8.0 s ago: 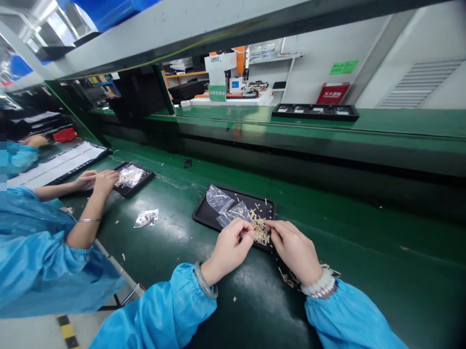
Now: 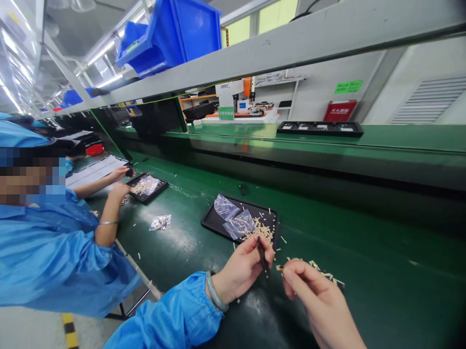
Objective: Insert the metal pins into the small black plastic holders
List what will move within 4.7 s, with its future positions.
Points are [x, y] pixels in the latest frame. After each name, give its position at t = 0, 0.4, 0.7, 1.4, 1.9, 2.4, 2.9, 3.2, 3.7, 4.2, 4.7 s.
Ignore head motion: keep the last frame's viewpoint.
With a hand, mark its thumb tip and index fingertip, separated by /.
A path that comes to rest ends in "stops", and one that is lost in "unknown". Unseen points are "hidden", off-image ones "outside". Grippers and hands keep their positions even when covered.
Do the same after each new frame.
small black plastic holder: [263, 258] [290, 281] [270, 263] [275, 287] [262, 260] [266, 262] [267, 260] [267, 258] [266, 259] [276, 264] [278, 264]
small gold metal pin: [280, 269] [306, 264] [297, 263] [281, 274] [271, 281] [272, 280] [275, 277] [277, 274] hidden hidden hidden
left hand: [271, 250]/[267, 244] [280, 275]/[287, 262] [283, 274]/[281, 249] [271, 265]/[267, 272] [266, 254]/[263, 251] [270, 251]/[267, 254] [261, 241]/[262, 256] [259, 242]/[258, 255] [256, 253]/[256, 259] [269, 248]/[270, 268] [273, 256]/[274, 261]
right hand: [284, 267]/[285, 283] [309, 265]/[308, 280] [299, 256]/[291, 260] [289, 261]/[286, 263] [273, 278]/[276, 294] [276, 279]/[278, 295] [278, 275]/[282, 293] [282, 277]/[282, 288] [283, 287]/[278, 274] [290, 277]/[277, 272] [288, 265]/[283, 262]

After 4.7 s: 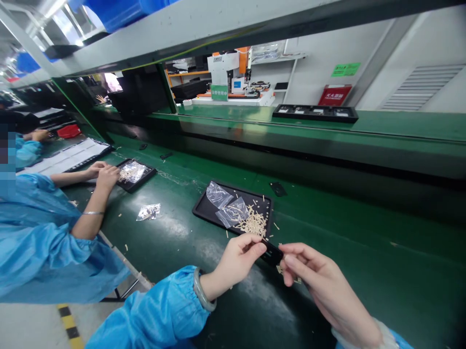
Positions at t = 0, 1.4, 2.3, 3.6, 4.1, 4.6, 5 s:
small black plastic holder: [272, 253] [273, 257] [272, 260] [274, 264] [277, 244] [313, 190] [313, 190]
left hand: [267, 245]/[267, 250] [263, 247]/[269, 253] [261, 250]/[270, 254] [269, 249]/[265, 258] [266, 255]/[276, 244] [270, 262]/[278, 255] [279, 261]/[286, 261]
right hand: [283, 254]/[277, 250] [279, 260]/[280, 269] [277, 267]/[282, 275] [287, 247]/[277, 252] [285, 244]/[280, 249] [309, 209]/[304, 211] [319, 272]/[313, 267]

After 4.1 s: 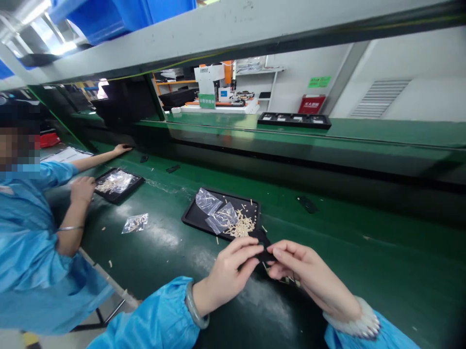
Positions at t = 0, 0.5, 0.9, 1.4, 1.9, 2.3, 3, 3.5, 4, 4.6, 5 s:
small black plastic holder: [262, 247] [293, 193] stops
small gold metal pin: hidden hidden hidden hidden hidden [296, 264] [255, 236] [247, 231] stops
left hand: [254, 259]/[263, 246] [259, 265]/[266, 258] [268, 263]/[275, 263] [275, 263]/[274, 263] [287, 268]/[295, 268] [297, 268]/[292, 263] [252, 241]/[257, 240] [245, 233]/[248, 234] [245, 235]/[247, 238] [237, 239]/[248, 237] [240, 237]/[249, 236]
right hand: [271, 247]/[267, 252] [292, 211]/[289, 212] [304, 271]/[299, 267] [297, 272]/[292, 268] [292, 265]/[283, 261] [296, 267]/[295, 268] [261, 244]/[255, 239] [252, 236]/[247, 236] [255, 235]/[252, 235] [253, 239]/[245, 235] [252, 239]/[243, 234]

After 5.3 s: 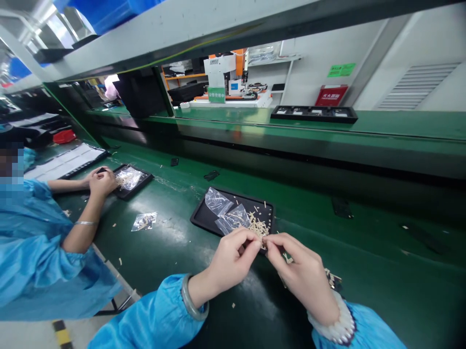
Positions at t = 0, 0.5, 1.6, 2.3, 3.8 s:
left hand: [260, 242]/[263, 249] [253, 229]/[251, 235] [256, 230]/[253, 238] [257, 237]/[260, 240] [255, 236]/[256, 242]
right hand: [270, 244]/[262, 243] [269, 228]/[265, 226] [272, 229]/[266, 225] [264, 241]/[260, 239] [262, 236]/[260, 241]

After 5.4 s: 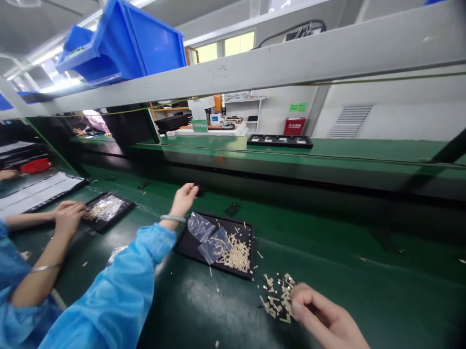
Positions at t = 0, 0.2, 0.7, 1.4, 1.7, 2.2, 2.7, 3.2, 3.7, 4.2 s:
small black plastic holder: [198, 190] [238, 269] [237, 292] [240, 288] [237, 286] [238, 287] [236, 280] [246, 293] stops
small gold metal pin: hidden [265, 294] [249, 311] [254, 307] [255, 304] hidden hidden hidden hidden hidden
left hand: [204, 188]/[204, 193] [238, 252]/[236, 252] [248, 289]/[242, 277] [246, 273]/[246, 276] [241, 269]/[244, 277] [239, 278]/[244, 279] [242, 268]/[244, 272] [241, 267]/[255, 272] [254, 288]/[259, 290] [248, 286]/[257, 291]
right hand: [289, 295]/[298, 317] [268, 294]/[273, 313] [253, 307]/[259, 327] [256, 306]/[262, 326] [258, 304]/[259, 318] [268, 314]/[262, 311] [273, 314]/[263, 301] [270, 299]/[262, 296] [265, 299]/[260, 302] [260, 299]/[259, 304]

